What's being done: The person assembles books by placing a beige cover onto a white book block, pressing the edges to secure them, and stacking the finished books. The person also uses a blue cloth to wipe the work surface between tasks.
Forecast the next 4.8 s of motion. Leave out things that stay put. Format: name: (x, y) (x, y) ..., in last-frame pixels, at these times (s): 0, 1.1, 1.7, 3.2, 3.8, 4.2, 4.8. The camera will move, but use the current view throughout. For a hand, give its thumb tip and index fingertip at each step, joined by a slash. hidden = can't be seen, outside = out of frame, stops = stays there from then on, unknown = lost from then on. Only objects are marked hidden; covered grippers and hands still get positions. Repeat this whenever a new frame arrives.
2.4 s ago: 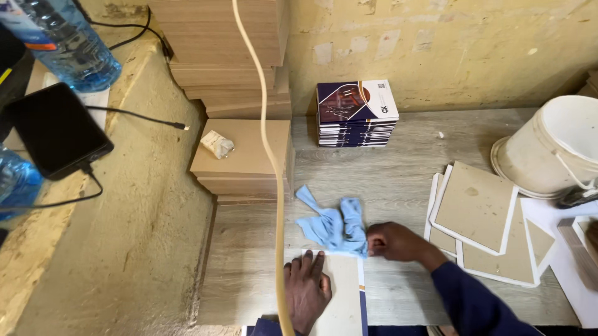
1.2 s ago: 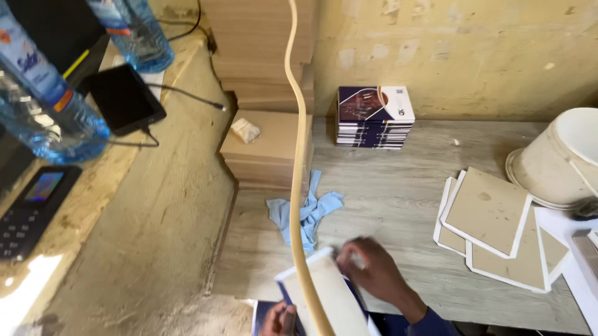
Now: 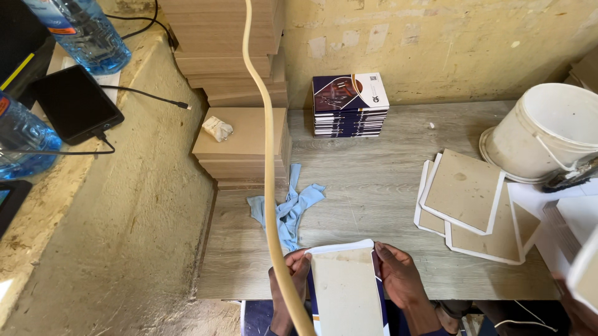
beige cover board with navy printed wrap: (346, 291) (338, 277) (338, 274) (376, 230) (349, 91) stops
beige cover board with navy printed wrap: (486, 243) (486, 243) (486, 243) (486, 243) (486, 243) (486, 243) (510, 227)
stained beige board with white paper border: (587, 271) (587, 271) (587, 271) (587, 271) (587, 271) (587, 271) (462, 162)
beige board with white paper border: (462, 190) (462, 190) (462, 190) (462, 190) (462, 190) (462, 190) (539, 197)
left hand: (311, 261)/(311, 256) (316, 238)/(319, 240) (328, 252)/(325, 233) (293, 253)/(292, 246) (432, 277)/(435, 273) (465, 254)/(466, 259) (521, 202)/(510, 196)
right hand: (379, 251)/(374, 256) (360, 238)/(357, 240) (339, 255)/(342, 235) (403, 255)/(401, 252) (396, 204)/(392, 224) (535, 307)/(524, 310) (487, 258)/(489, 249)

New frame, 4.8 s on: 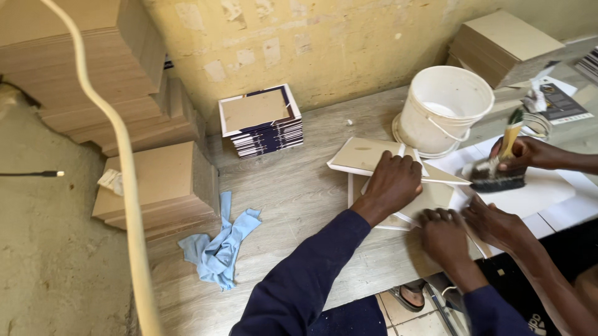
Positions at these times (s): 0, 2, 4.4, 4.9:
light blue cloth: (220, 248) (220, 248) (258, 196) (268, 181)
beige cover board with navy printed wrap: hidden (274, 320) (286, 302) (271, 329)
beige cover board with navy printed wrap: (432, 201) (403, 260) stops
stained beige board with white paper border: (369, 157) (359, 176) stops
beige board with white paper border: (437, 174) (397, 188) stops
left hand: (424, 182)/(415, 178) (239, 326)/(230, 331) (310, 322)/(309, 333) (245, 327)/(247, 317)
right hand: (420, 235)/(421, 225) (371, 237)/(360, 222) (260, 239)/(262, 236) (292, 304)/(302, 293)

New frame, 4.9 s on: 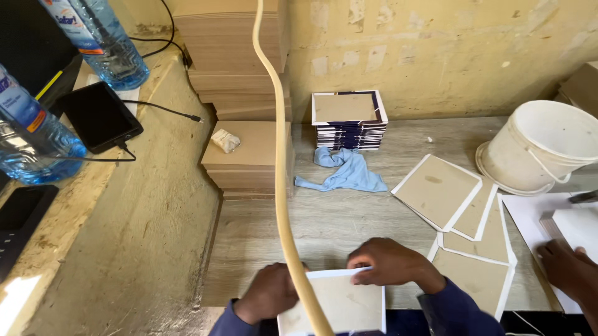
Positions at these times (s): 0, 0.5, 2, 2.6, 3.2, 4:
beige cover board with navy printed wrap: (335, 303) (327, 261) (325, 298) (329, 299) (337, 280) (329, 274)
left hand: (303, 297)/(306, 289) (304, 245)/(301, 236) (329, 321)/(313, 304) (294, 279)/(295, 271) (307, 252)/(305, 245) (301, 233)/(304, 231)
right hand: (357, 288)/(368, 281) (311, 252)/(324, 234) (341, 261)/(342, 278) (351, 262)/(345, 255) (374, 245)/(366, 248) (340, 229)/(339, 229)

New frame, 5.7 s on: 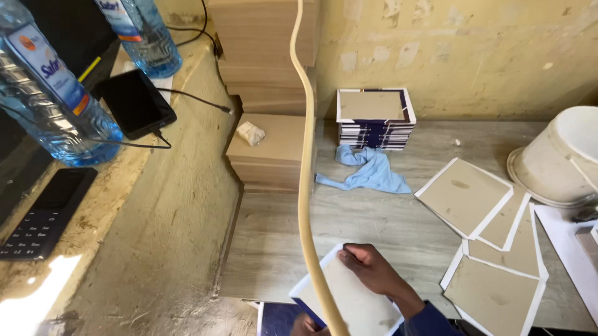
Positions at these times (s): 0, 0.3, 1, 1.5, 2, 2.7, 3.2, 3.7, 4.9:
beige cover board with navy printed wrap: (348, 299) (335, 284) (352, 285) (357, 278) (343, 288) (342, 273) (343, 271) (439, 275) (373, 107)
right hand: (340, 257)/(355, 269) (363, 253)/(353, 244) (385, 244)/(382, 259) (399, 243)/(392, 241) (384, 264)/(375, 268) (341, 251)/(346, 238) (370, 281)/(374, 301) (495, 272)/(489, 275) (414, 218)/(406, 193)

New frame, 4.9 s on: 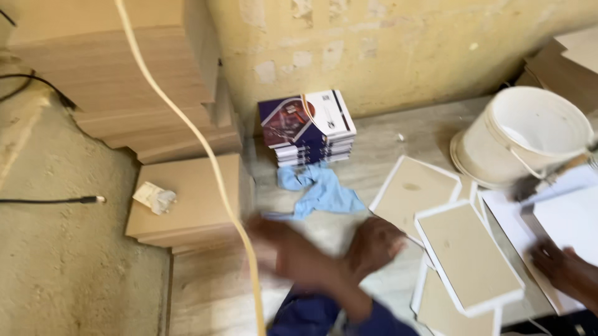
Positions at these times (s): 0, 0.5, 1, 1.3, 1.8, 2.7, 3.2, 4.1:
beige cover board with navy printed wrap: (448, 313) (487, 335) outside outside (317, 312) (316, 315) outside (312, 315)
left hand: (407, 249)/(406, 247) outside outside outside (292, 291)/(290, 276) (297, 303)/(288, 280) unknown
right hand: (377, 238)/(364, 213) (559, 270)/(556, 263) (570, 197)/(563, 196) (381, 300)/(380, 291) (300, 296)/(306, 276) (316, 298)/(334, 264) outside/(346, 322) (332, 289)/(336, 274)

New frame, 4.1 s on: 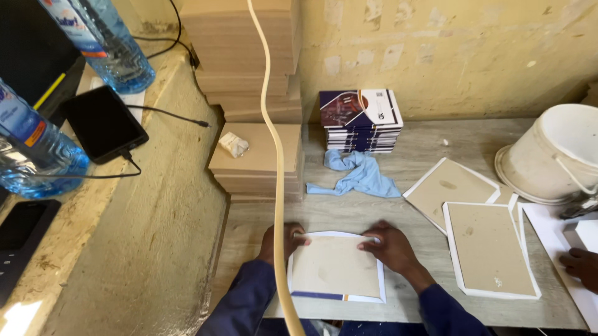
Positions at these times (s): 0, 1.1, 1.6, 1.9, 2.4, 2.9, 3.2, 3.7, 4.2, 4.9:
beige cover board with navy printed wrap: (336, 266) (335, 270) (339, 302) (357, 290) (348, 290) (352, 297) (352, 298) (361, 296) (357, 287) (336, 273)
left hand: (311, 247)/(304, 244) (323, 260)/(325, 241) unknown
right hand: (356, 253)/(362, 244) (339, 266)/(359, 242) (352, 283)/(366, 287) (380, 265)/(367, 256) (386, 268)/(368, 266) (379, 260)/(377, 257) (383, 258)/(376, 255) (395, 255)/(389, 258) (402, 255)/(395, 261) (355, 234)/(353, 227)

